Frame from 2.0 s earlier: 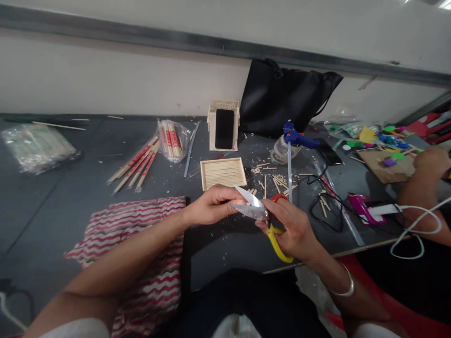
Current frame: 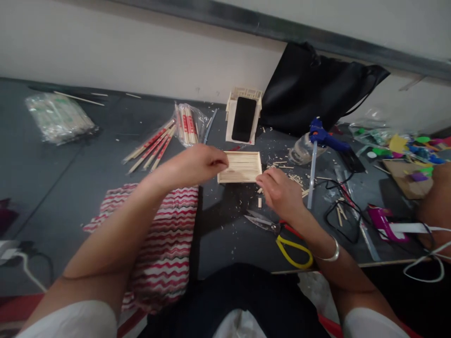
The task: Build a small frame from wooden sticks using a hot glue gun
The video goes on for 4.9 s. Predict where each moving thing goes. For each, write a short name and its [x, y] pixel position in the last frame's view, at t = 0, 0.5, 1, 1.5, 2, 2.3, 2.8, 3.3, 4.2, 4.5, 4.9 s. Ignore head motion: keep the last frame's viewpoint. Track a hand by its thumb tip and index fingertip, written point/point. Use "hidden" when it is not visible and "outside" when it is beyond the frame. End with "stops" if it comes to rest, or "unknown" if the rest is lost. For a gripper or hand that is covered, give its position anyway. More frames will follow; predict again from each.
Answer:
left hand: [225, 167]/[227, 173] [216, 171]/[222, 178] [217, 175]/[222, 181] [220, 178]/[223, 181] [220, 179]/[222, 181] [220, 181]/[220, 182] [218, 179]/[219, 183] stops

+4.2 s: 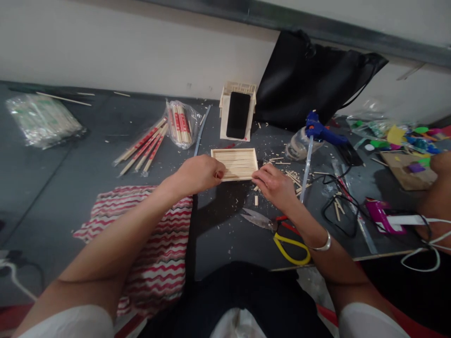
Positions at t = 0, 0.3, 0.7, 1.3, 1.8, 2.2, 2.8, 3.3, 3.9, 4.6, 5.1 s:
left hand: [215, 176]/[215, 184] [215, 176]/[214, 184] [215, 176]/[214, 184] [214, 176]/[215, 182] [215, 176]/[215, 183] [215, 176]/[215, 183] [230, 177]/[228, 180] [232, 175]/[229, 178] [230, 175]/[226, 179] stops

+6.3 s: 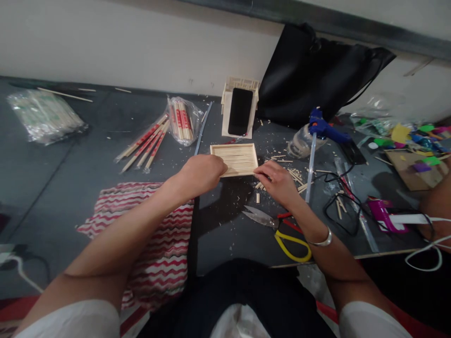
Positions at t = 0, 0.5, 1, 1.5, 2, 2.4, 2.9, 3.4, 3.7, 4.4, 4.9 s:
left hand: [214, 171]/[214, 176] [215, 170]/[215, 175] [216, 171]/[216, 175] [216, 171]/[216, 174] [216, 170]/[215, 175] [215, 170]/[214, 176] [218, 170]/[219, 170] [217, 160]/[215, 163] [227, 173]/[225, 176] [229, 177]/[230, 182] [231, 176]/[227, 182]
right hand: [255, 173]/[252, 177] [258, 174]/[252, 167] [258, 171]/[254, 170] [257, 171]/[250, 172] [257, 170]/[253, 174] [257, 169]/[253, 174] [258, 172]/[254, 168] [258, 168]/[258, 174] [253, 170]/[248, 170] [249, 177]/[248, 180] [253, 179]/[252, 180]

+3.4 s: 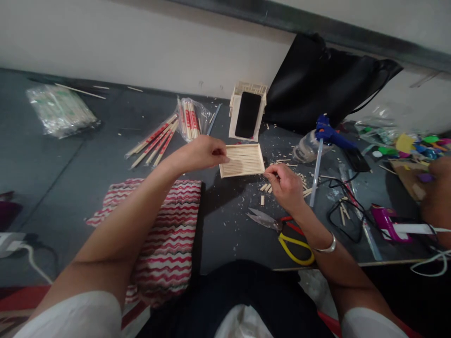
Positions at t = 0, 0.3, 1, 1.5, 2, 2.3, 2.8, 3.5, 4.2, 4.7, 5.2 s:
wooden stick tray frame: [240, 161] [241, 159] [247, 163] [247, 165] [247, 165] [247, 164] [245, 168] [243, 178] [241, 181] [244, 178] [251, 165]
left hand: [225, 161]/[222, 164] [233, 174]/[231, 177] [235, 178]/[236, 183] [237, 177]/[233, 183] [235, 177]/[233, 183] [238, 159]/[237, 153] [238, 160]/[236, 141] [245, 172]/[245, 169] [246, 175]/[241, 176] [248, 172]/[245, 172] [252, 163]/[253, 161]
right hand: [265, 171]/[264, 176] [260, 172]/[254, 172] [255, 179]/[253, 182] [259, 181]/[257, 182] [259, 179]/[256, 183] [262, 176]/[263, 167] [278, 169]/[274, 175] [270, 170]/[272, 170] [265, 174]/[267, 181] [277, 169]/[274, 176] [285, 169]/[277, 172]

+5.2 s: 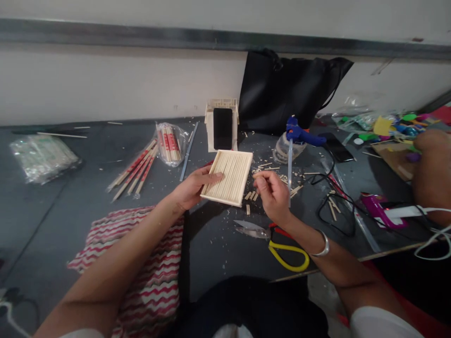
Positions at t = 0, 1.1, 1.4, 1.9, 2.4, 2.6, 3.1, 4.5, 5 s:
wooden stick tray frame: [228, 177] [231, 182] [230, 179] [221, 171] [225, 173] [226, 173] [222, 171] [240, 185] [240, 186]
left hand: [226, 176]/[230, 173] [232, 174]/[235, 177] [229, 171]/[231, 175] [219, 164]/[214, 167] [223, 172]/[215, 174] [223, 174]/[215, 177] [220, 170]/[213, 173] [235, 190]/[225, 193] [236, 192]/[226, 195]
right hand: [259, 177]/[254, 180] [240, 192]/[242, 188] [239, 192]/[241, 191] [238, 191]/[245, 197] [244, 189]/[248, 200] [244, 190]/[248, 200] [247, 185]/[245, 194] [260, 177]/[265, 190] [262, 177]/[267, 193]

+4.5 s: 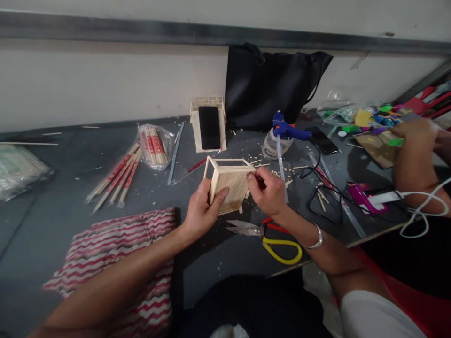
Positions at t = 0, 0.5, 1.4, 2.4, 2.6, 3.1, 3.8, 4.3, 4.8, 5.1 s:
wooden stick tray frame: [230, 185] [230, 185] [226, 181] [218, 178] [204, 173] [198, 204] [208, 221] stops
short wooden stick piece: [241, 208] [241, 208] [241, 208] [241, 208] [241, 208] [238, 208] [233, 203] [256, 251] [221, 193] [221, 191]
left hand: [225, 190]/[214, 194] [226, 192]/[216, 196] [217, 185]/[210, 188] [209, 173]/[204, 176] [201, 163]/[198, 165] [205, 190]/[208, 187] [231, 201]/[233, 194] [259, 244]/[255, 258] [227, 191]/[226, 204] [221, 191]/[228, 197]
right hand: [250, 175]/[255, 187] [251, 175]/[257, 190] [241, 183]/[245, 192] [231, 193]/[239, 202] [239, 186]/[240, 193] [239, 205]/[245, 209] [238, 203]/[237, 207] [263, 249]/[257, 258] [226, 191]/[225, 191] [228, 194]/[225, 188]

